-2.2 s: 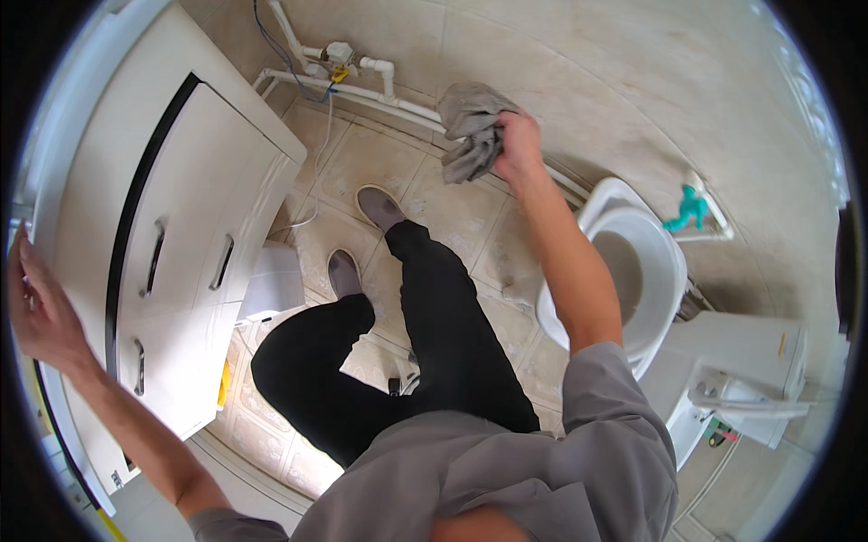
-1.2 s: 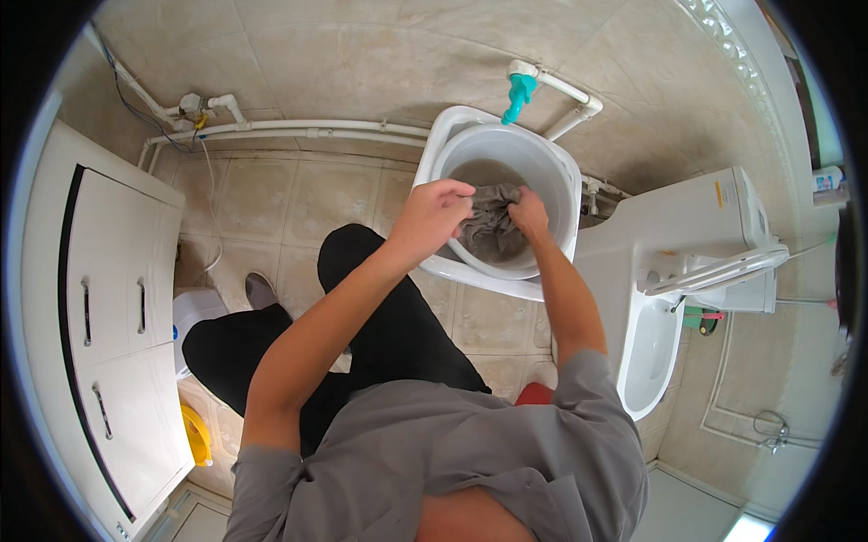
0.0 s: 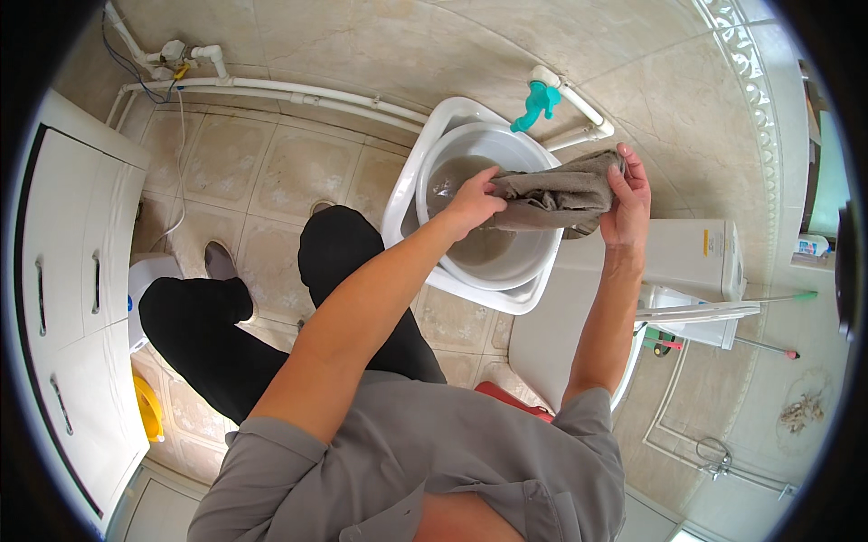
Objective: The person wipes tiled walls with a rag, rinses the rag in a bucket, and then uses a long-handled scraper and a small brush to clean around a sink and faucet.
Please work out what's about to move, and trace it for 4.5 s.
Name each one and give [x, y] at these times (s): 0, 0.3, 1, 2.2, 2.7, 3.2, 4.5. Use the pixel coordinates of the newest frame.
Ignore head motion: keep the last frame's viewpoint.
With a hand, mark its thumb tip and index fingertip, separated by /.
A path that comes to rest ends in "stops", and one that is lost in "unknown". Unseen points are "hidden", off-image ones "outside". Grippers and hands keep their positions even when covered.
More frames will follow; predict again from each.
grey rag: [559, 194] [524, 202] [486, 218] [485, 207] [473, 222] [480, 216] [492, 219]
left hand: [504, 201]/[495, 170] [508, 192]/[508, 179] [456, 172]/[462, 194] [473, 178]/[445, 181] [472, 180]/[479, 190] [474, 178]/[483, 192] [485, 180]/[488, 193]
right hand: [610, 171]/[616, 149] [551, 183]/[552, 164] [494, 195]/[495, 187] [501, 205]/[521, 202] [473, 199]/[470, 209] [501, 184]/[499, 196] [504, 188]/[503, 198]

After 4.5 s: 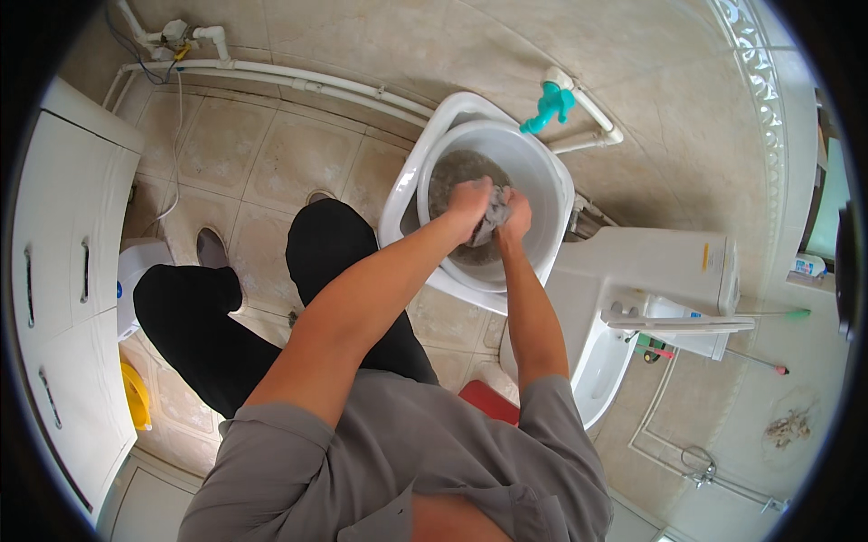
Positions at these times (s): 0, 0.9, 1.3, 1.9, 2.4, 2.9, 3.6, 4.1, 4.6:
grey rag: [491, 217] [466, 219] [478, 205] [512, 187] [509, 211] [504, 212] [511, 217] [490, 190] [492, 205]
left hand: [486, 177]/[488, 190] [472, 178]/[488, 189] [483, 175]/[473, 180] [484, 212]/[490, 174] [515, 204]/[511, 168] [521, 195]/[495, 189] [523, 184]/[520, 183] [494, 179]/[495, 178] [484, 167]/[478, 167]
right hand: [504, 185]/[503, 195] [476, 183]/[472, 196] [504, 179]/[501, 192] [534, 194]/[524, 185] [537, 198]/[502, 188] [488, 235]/[483, 215] [503, 219]/[496, 214] [462, 220]/[471, 222] [492, 224]/[516, 199]

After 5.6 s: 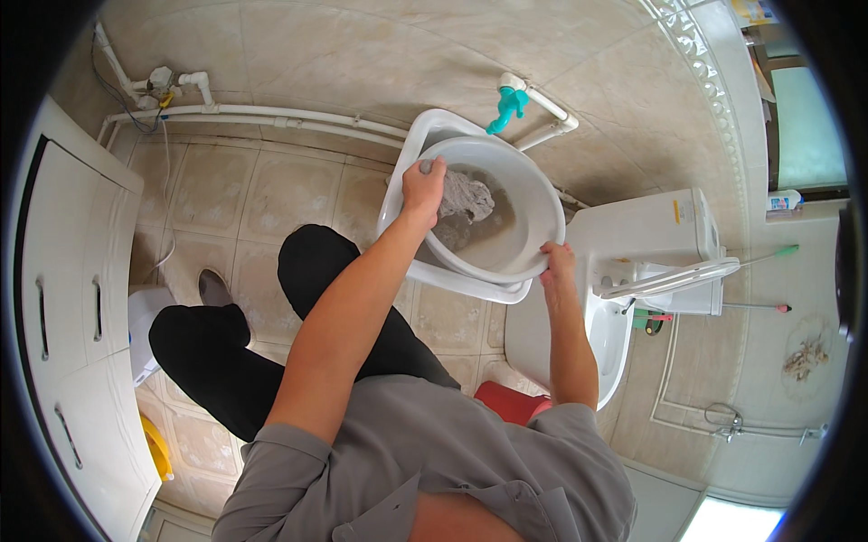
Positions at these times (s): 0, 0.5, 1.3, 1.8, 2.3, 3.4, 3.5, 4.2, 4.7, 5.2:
grey rag: [464, 194] [458, 187] [461, 197] [457, 195] [471, 194] [460, 190] [459, 189] [459, 208] [451, 212] [471, 222]
round white plastic basin: [491, 209] [534, 209] [551, 192] [553, 191] [496, 201] [480, 207] [480, 207] [480, 207] [480, 207] [469, 211]
left hand: [440, 158]/[436, 165] [429, 152]/[431, 162] [436, 159]/[435, 170] [431, 160]/[428, 169] [450, 158]/[452, 166] [448, 154]/[448, 162] [448, 153]/[447, 161] [439, 168]/[436, 180] [433, 176]/[427, 186] [457, 184]/[453, 193]
right hand: [543, 246]/[550, 235] [595, 222]/[601, 210] [598, 219]/[602, 210] [614, 219]/[618, 208] [541, 248]/[548, 241] [522, 116]/[520, 104] [524, 117]/[520, 102] [537, 126]/[518, 96] [531, 118]/[528, 104] [522, 247]/[541, 241]

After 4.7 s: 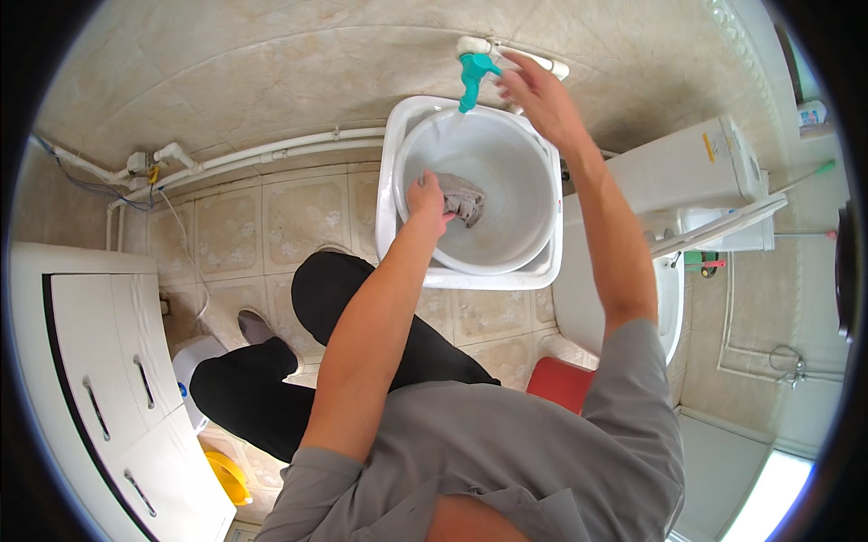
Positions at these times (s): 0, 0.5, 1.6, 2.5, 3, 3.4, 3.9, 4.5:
grey rag: [460, 199] [482, 205] [468, 181] [482, 170] [469, 185] [470, 178] [478, 196] [487, 180]
round white plastic basin: [476, 190] [483, 190] [528, 180] [510, 173] [484, 192] [475, 193] stops
left hand: [428, 168]/[429, 177] [456, 169]/[457, 178] [430, 158]/[442, 168] [445, 148]/[458, 149] [444, 157]/[456, 164] [429, 154]/[449, 170] [451, 179]/[422, 173] [423, 172]/[437, 182]
right hand: [508, 78]/[503, 63] [547, 218]/[567, 207] [595, 165]/[597, 142] [578, 204]/[585, 189] [547, 234]/[559, 227] [475, 199]/[480, 167] [510, 183]/[522, 168] [522, 137]/[512, 137]

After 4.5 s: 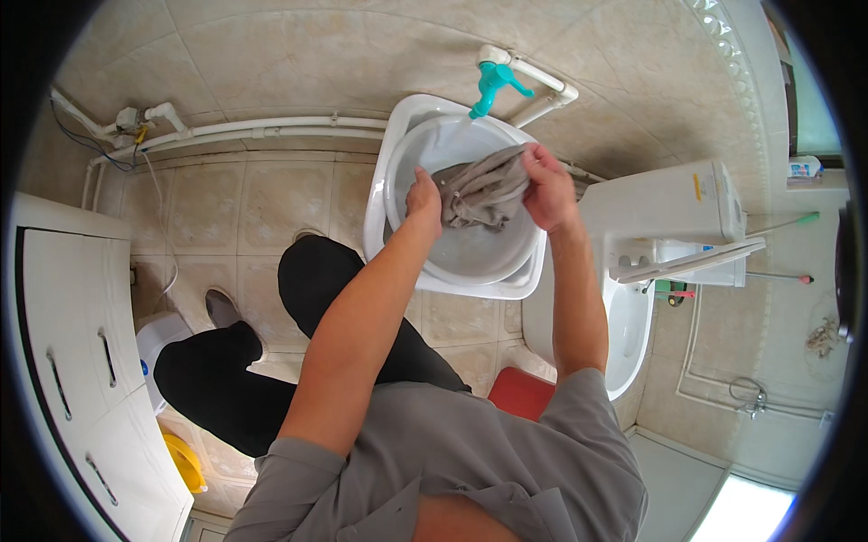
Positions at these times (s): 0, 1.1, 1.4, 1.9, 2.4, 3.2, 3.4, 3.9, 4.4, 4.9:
grey rag: [481, 188] [495, 209] [473, 210] [452, 213] [476, 198] [471, 222] [466, 214] [456, 215] [461, 219] [462, 204]
left hand: [418, 171]/[429, 184] [490, 191]/[509, 180] [444, 193]/[440, 186] [424, 171]/[449, 186] [465, 173]/[471, 188] [465, 177]/[478, 184] [461, 172]/[474, 185] [437, 170]/[451, 191] [476, 176]/[487, 190] [448, 171]/[424, 186]
right hand: [526, 152]/[515, 151] [503, 187]/[485, 185] [501, 200]/[509, 200] [444, 182]/[443, 193] [488, 172]/[486, 185] [459, 186]/[459, 208] [472, 173]/[474, 192] [449, 195]/[452, 192] [458, 181]/[460, 193] [459, 195]/[467, 194]

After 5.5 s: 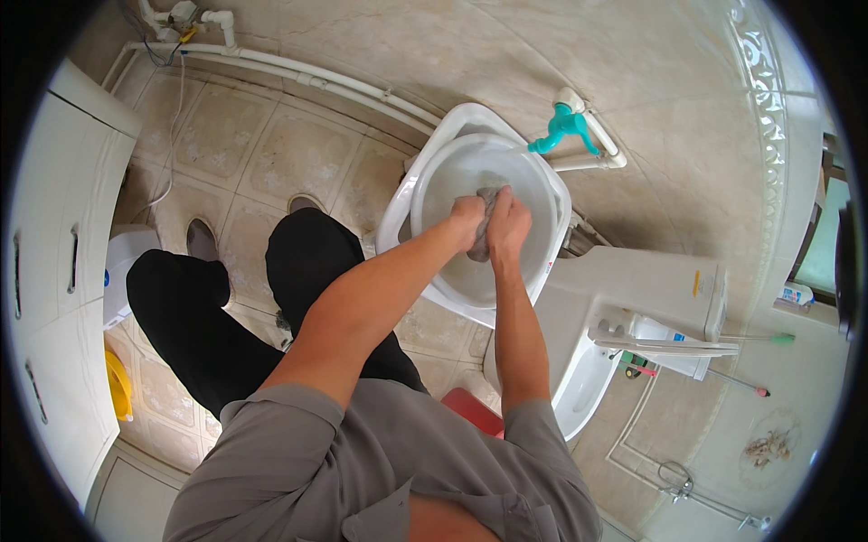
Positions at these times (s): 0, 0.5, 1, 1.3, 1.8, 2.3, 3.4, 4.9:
grey rag: [484, 222] [468, 226] [472, 220] [477, 213] [474, 212] [475, 224] [487, 226] [472, 203]
teal faucet handle: [582, 130] [582, 130] [582, 130] [582, 130] [570, 113] [568, 115] [563, 121] [563, 121]
left hand: [487, 196]/[498, 207] [468, 178]/[452, 197] [482, 179]/[493, 193] [484, 178]/[480, 186] [450, 189]/[451, 190] [463, 186]/[462, 188] [475, 172]/[474, 192] [504, 213]/[510, 189]
right hand: [501, 188]/[495, 207] [466, 210]/[466, 206] [492, 188]/[484, 202] [496, 204]/[497, 211] [577, 113]/[584, 122] [563, 112]/[579, 117] [486, 216]/[488, 211] [529, 224]/[527, 206]

